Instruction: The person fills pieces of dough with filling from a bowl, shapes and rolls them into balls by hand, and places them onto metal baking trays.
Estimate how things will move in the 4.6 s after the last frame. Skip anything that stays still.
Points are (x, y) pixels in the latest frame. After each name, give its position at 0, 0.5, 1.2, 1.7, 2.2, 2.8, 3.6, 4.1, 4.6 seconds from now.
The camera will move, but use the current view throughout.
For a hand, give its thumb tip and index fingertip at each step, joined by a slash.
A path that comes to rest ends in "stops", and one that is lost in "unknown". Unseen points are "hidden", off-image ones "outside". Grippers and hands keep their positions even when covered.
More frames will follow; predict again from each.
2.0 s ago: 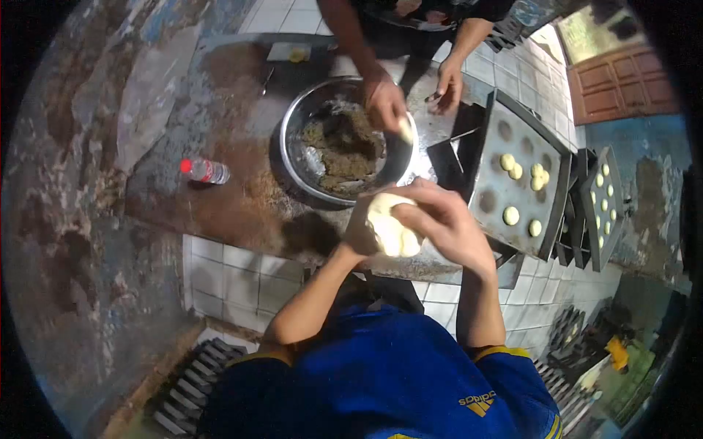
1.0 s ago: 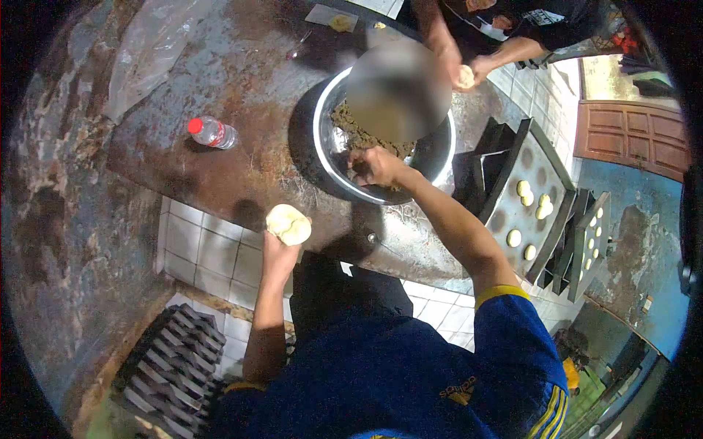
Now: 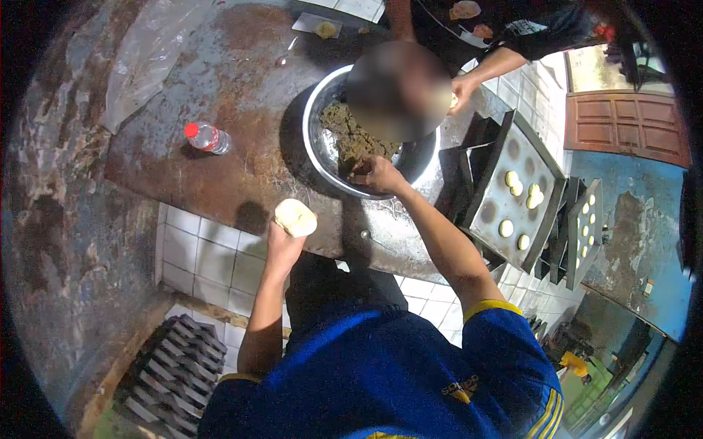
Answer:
pale dough ball: (295, 217) (329, 193) (423, 191) (521, 262) (545, 270) (568, 283) (523, 244) (506, 227) (490, 212)
left hand: (311, 219)/(307, 214) (341, 205)/(331, 193) (453, 226)/(448, 186) (543, 304)/(549, 278) (571, 286)/(568, 277) (595, 316)/(602, 299) (535, 258)/(536, 233) (453, 267)/(442, 242) (482, 274)/(479, 254)
right hand: (354, 180)/(358, 169) (381, 180)/(380, 168) (472, 257)/(493, 206) (554, 298)/(554, 283) (571, 300)/(574, 285) (586, 297)/(591, 285) (547, 270)/(550, 252) (488, 232)/(498, 203) (519, 191)/(521, 178)

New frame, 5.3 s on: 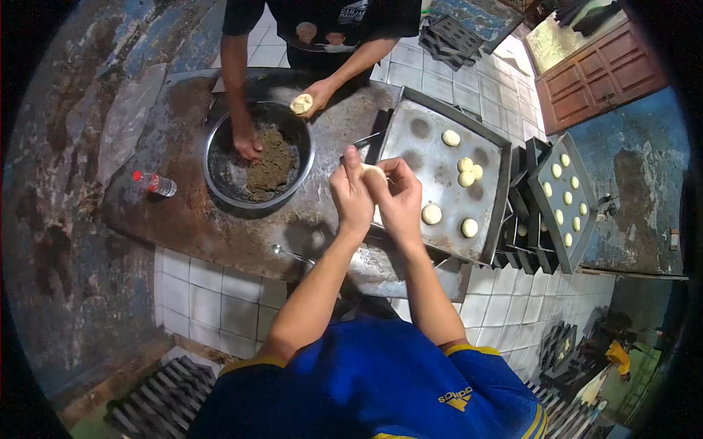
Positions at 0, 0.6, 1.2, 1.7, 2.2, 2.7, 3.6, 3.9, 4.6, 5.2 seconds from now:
pale dough ball: (371, 176) (255, 222) (181, 235) (199, 217) (200, 213) (205, 210) (222, 183) (265, 203) (391, 229) (431, 200)
left hand: (349, 151)/(373, 171) (250, 226)/(244, 204) (178, 229)/(177, 225) (195, 216)/(194, 210) (194, 214)/(194, 210) (197, 211)/(198, 205) (218, 192)/(217, 173) (249, 216)/(252, 199) (413, 225)/(417, 214) (507, 219)/(501, 199)
right hand: (368, 175)/(372, 169) (223, 171)/(226, 167) (242, 188)/(241, 181) (229, 192)/(238, 188) (234, 194)/(235, 185) (240, 191)/(241, 177) (208, 197)/(191, 176) (216, 220)/(212, 173) (404, 251)/(414, 207) (462, 223)/(466, 197)

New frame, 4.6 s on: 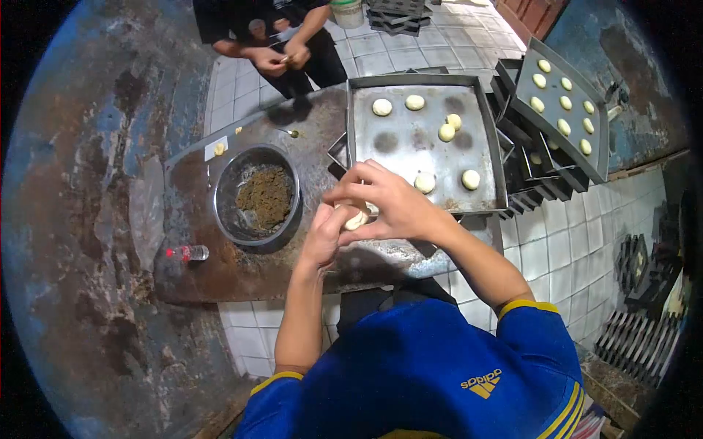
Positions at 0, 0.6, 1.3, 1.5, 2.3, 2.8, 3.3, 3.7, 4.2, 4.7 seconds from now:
pale dough ball: (356, 216) (367, 176) (369, 188) (394, 168) (386, 143) stops
pale dough ball: (454, 122) (454, 122) (454, 122) (454, 122) (454, 122) (462, 131) (448, 148) (262, 185) (223, 256) (197, 281)
left hand: (353, 207)/(360, 194) (420, 159)/(404, 143) (405, 164)/(378, 138) (411, 161)/(388, 134) (404, 140)/(392, 121) (454, 143)/(460, 136) (439, 123)/(446, 142) (227, 181)/(246, 180) (223, 260)/(212, 247) (202, 282)/(192, 274)
right hand: (347, 233)/(330, 192) (386, 185)/(386, 158) (429, 187)/(416, 175) (407, 155)/(398, 131) (403, 118)/(393, 105) (472, 143)/(475, 139) (453, 157)/(456, 148) (244, 178)/(247, 176) (251, 188)/(257, 170) (263, 181)/(259, 169)

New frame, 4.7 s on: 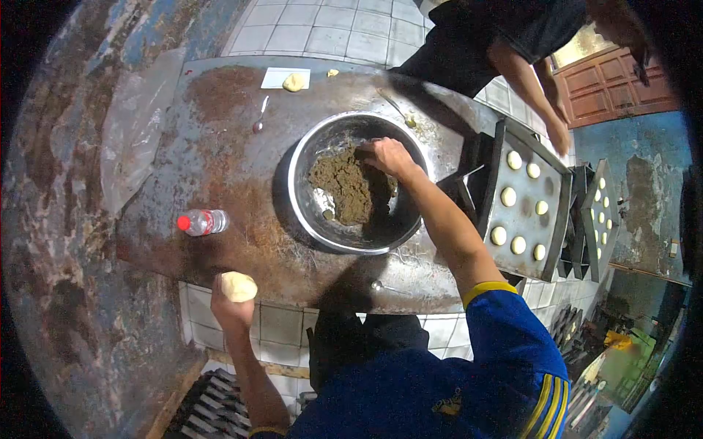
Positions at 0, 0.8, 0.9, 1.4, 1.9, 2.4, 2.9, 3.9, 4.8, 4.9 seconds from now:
pale dough ball: (237, 286) (359, 251) (375, 251) (446, 316) (478, 425) outside outside outside (554, 355) (555, 351)
left hand: (249, 290)/(232, 275) (373, 259)/(371, 240) (390, 262)/(391, 239) (444, 318)/(457, 283) (466, 418)/(479, 404) outside outside outside (555, 369)/(571, 334) (553, 363)/(564, 330)
right hand: (367, 165)/(365, 146) (360, 263)/(344, 217) (375, 260)/(359, 221) (462, 342)/(457, 289) outside/(491, 435) outside outside outside/(516, 437) (561, 394)/(575, 378) (561, 371)/(577, 351)

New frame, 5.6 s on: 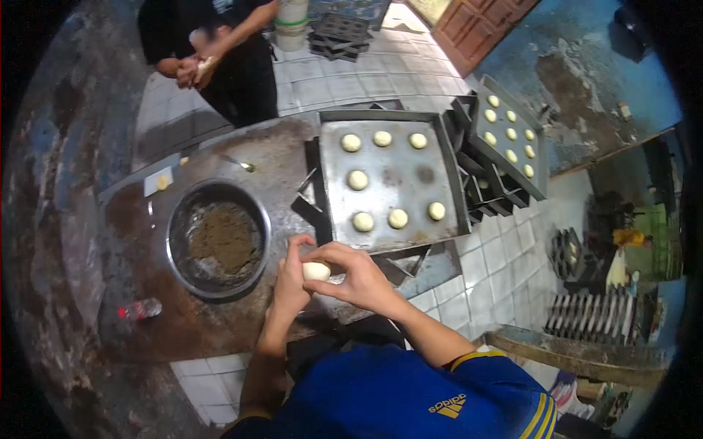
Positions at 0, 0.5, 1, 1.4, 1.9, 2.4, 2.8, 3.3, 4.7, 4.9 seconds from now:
pale dough ball: (315, 271) (449, 176) hidden hidden hidden (428, 177) stops
left hand: (327, 268)/(311, 241) (435, 204)/(425, 158) (318, 283)/(290, 265) (314, 285)/(292, 268) (265, 320)/(256, 310) (236, 395)/(234, 392) (240, 337)/(242, 333) unknown
right hand: (315, 286)/(312, 261) (450, 179)/(449, 169) (422, 170)/(421, 159) (420, 169)/(421, 154) (346, 209)/(341, 208) (221, 218)/(227, 210) (218, 222)/(215, 224) unknown

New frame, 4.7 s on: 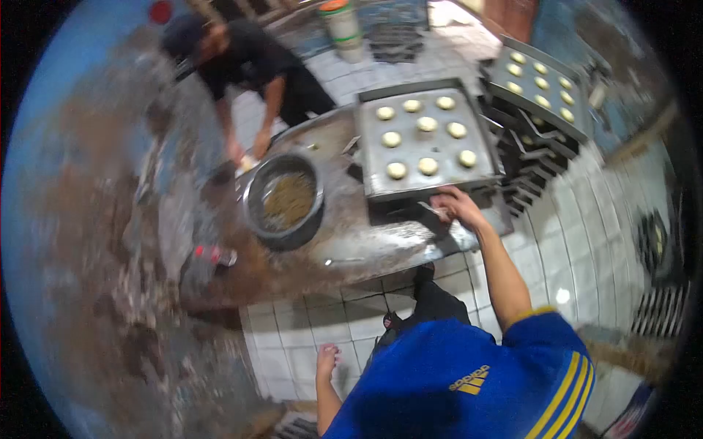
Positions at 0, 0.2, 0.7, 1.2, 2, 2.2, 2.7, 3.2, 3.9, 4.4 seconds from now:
pale dough ball: (397, 170) (397, 170) (397, 170) (400, 164) (541, 158) (549, 118) (546, 85) (544, 95) stops
pale dough ball: (391, 139) (391, 139) (391, 139) (396, 134) (496, 113) (515, 78) (527, 61) (528, 71) stops
pale dough ball: (456, 130) (456, 130) (456, 130) (463, 121) (546, 71) (563, 56) (570, 61) (567, 70) stops
square metal baking tray: (424, 137) (424, 137) (424, 137) (432, 132) (523, 102) (537, 77) (548, 64) (546, 74) stops
left hand: (335, 348)/(333, 345) (352, 366)/(351, 363) (352, 385)/(354, 383) (389, 346)/(390, 345) (403, 279)/(401, 280) (408, 284)/(407, 285) (397, 326)/(397, 325) (401, 314)/(400, 313) (402, 303)/(399, 302) (400, 340)/(395, 339)
right hand: (443, 197)/(437, 199) (447, 266)/(441, 268) (453, 199)/(442, 206) (447, 169)/(453, 172) (592, 142)/(584, 136) (597, 121)/(590, 114) (585, 94)/(579, 92) (579, 105)/(574, 102) (587, 101)/(588, 98) (441, 147)/(431, 142)

